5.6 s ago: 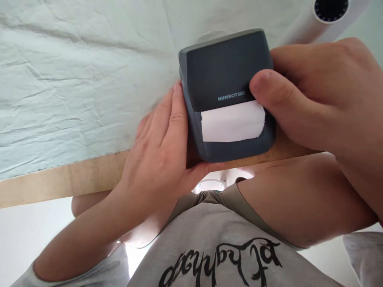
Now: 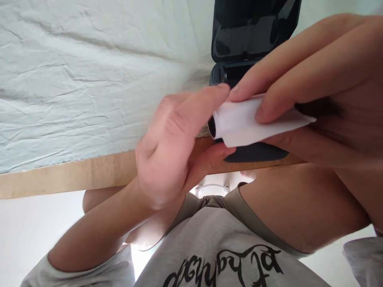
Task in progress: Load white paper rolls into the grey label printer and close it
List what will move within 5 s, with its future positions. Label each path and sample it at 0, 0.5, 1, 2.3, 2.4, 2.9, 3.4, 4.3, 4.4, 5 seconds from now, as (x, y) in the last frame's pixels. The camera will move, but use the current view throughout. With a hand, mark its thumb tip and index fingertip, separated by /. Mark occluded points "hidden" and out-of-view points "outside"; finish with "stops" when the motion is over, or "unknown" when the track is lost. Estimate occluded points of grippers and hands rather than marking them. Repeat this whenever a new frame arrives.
grey label printer: hidden (251, 116) (253, 113) (254, 105) stops
thin white paper roll: (254, 120) (270, 78) (258, 75) (255, 121) (254, 126) stops
left hand: (231, 149)/(227, 97) (243, 166)/(234, 85) (240, 161)/(240, 88) (235, 158)/(243, 133) (236, 159)/(244, 130) (239, 160)/(244, 110) (240, 160)/(238, 105) (241, 161)/(224, 93) (239, 161)/(222, 94) (240, 164)/(224, 94)

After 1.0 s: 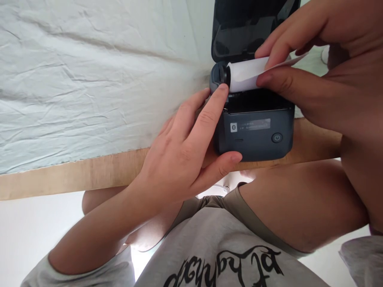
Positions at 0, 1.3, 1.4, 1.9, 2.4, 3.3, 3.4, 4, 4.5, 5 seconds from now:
grey label printer: (253, 112) (253, 104) stops
thin white paper roll: (257, 75) (254, 120) (254, 125) stops
left hand: (240, 160)/(239, 87) (235, 157)/(242, 132) (236, 158)/(244, 129) (239, 159)/(243, 109) (240, 159)/(237, 104) (241, 160)/(223, 93) (239, 160)/(222, 93) (240, 164)/(224, 94) stops

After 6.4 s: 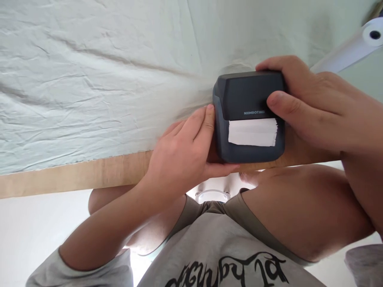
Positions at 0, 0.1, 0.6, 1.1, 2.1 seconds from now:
thin white paper roll: (253, 132) (253, 132) (253, 132) (253, 132) (251, 111)
right hand: (277, 93)/(252, 75) (278, 103)/(254, 72) (267, 120)/(253, 67) (273, 122)/(263, 63) (256, 83)/(258, 82)

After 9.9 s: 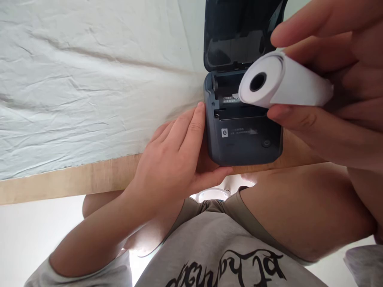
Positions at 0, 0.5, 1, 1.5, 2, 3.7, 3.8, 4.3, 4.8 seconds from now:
thick white paper roll: (285, 81) (272, 86) (262, 89) (254, 92) (253, 95) (237, 122) (237, 122) (238, 123) (238, 135)
left hand: (238, 171)/(212, 106) (235, 170)/(216, 105) (235, 171)/(217, 105) (235, 171)/(215, 107) (236, 167)/(205, 107) (227, 164)/(231, 139) stops

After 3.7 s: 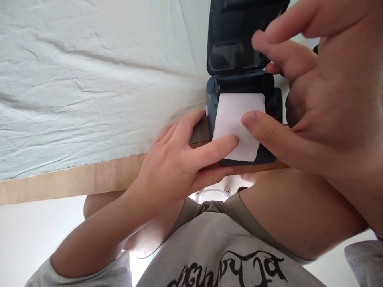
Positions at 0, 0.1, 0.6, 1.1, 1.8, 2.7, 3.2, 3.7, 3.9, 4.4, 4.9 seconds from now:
thick white paper roll: (238, 124) (239, 124) (239, 124) (239, 135) stops
left hand: (229, 164)/(233, 139) (228, 164)/(233, 140) (228, 163)/(233, 140) (231, 165)/(233, 140) (228, 163)/(232, 137) (222, 160)/(233, 116) (217, 158)/(231, 115) (226, 158)/(234, 111) (222, 157)/(234, 112) (224, 157)/(240, 112) (236, 162)/(260, 127)
right hand: (253, 101)/(245, 58) (252, 102)/(255, 48) (263, 94)/outside unknown

